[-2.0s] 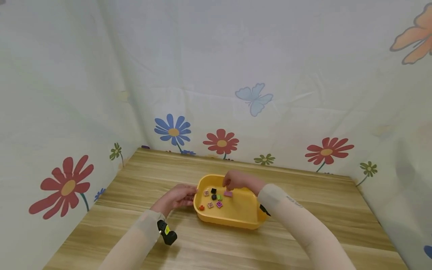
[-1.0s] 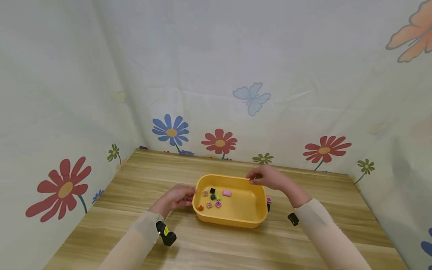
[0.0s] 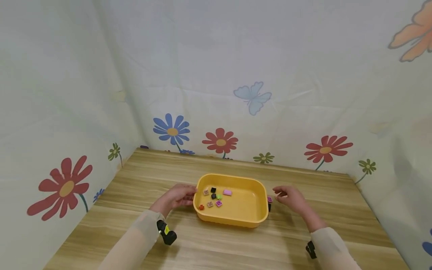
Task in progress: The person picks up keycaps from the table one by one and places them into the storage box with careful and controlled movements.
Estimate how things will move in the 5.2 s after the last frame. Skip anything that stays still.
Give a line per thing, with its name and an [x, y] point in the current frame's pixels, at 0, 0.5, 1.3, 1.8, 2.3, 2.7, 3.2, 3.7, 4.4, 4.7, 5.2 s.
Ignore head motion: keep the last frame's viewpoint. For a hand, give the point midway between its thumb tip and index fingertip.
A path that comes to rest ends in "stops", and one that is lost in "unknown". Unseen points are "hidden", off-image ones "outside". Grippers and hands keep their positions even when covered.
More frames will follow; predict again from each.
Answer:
pink-purple keycap: [270, 200] [270, 200] [269, 200] [270, 197] [273, 185] [270, 176] [257, 169] [241, 173] [228, 184] [226, 189] [227, 196]
right hand: [269, 192] [266, 197] [262, 198] [264, 196] [266, 186] [263, 176] [250, 169] [236, 173] [224, 184] [223, 190] [224, 195]

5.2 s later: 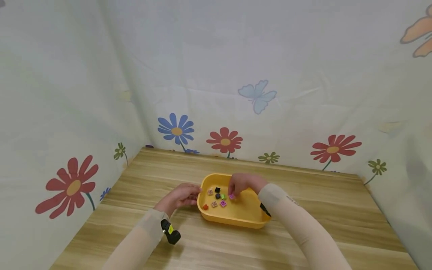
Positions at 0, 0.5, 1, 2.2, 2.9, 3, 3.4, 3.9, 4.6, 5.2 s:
right hand: [228, 195] [227, 198] [227, 198] [230, 189] [245, 172] [250, 171] [264, 179] [274, 189] [271, 204] [269, 205]

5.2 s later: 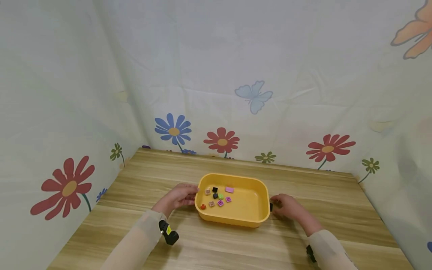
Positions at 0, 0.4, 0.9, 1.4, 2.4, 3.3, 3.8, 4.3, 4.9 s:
black keycap: [271, 206] [271, 206] [271, 206] [271, 205] [280, 191] [270, 176] [254, 173] [239, 175] [226, 179]
right hand: [266, 204] [266, 204] [264, 206] [264, 206] [275, 191] [264, 176] [249, 173] [235, 174] [223, 179]

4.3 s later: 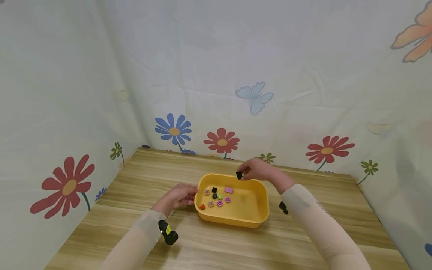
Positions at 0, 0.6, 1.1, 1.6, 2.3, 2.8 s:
black keycap: [239, 175] [226, 180] [222, 186] [223, 189] [223, 193] hidden
right hand: [234, 175] [223, 180] [219, 186] [220, 187] [219, 191] unknown

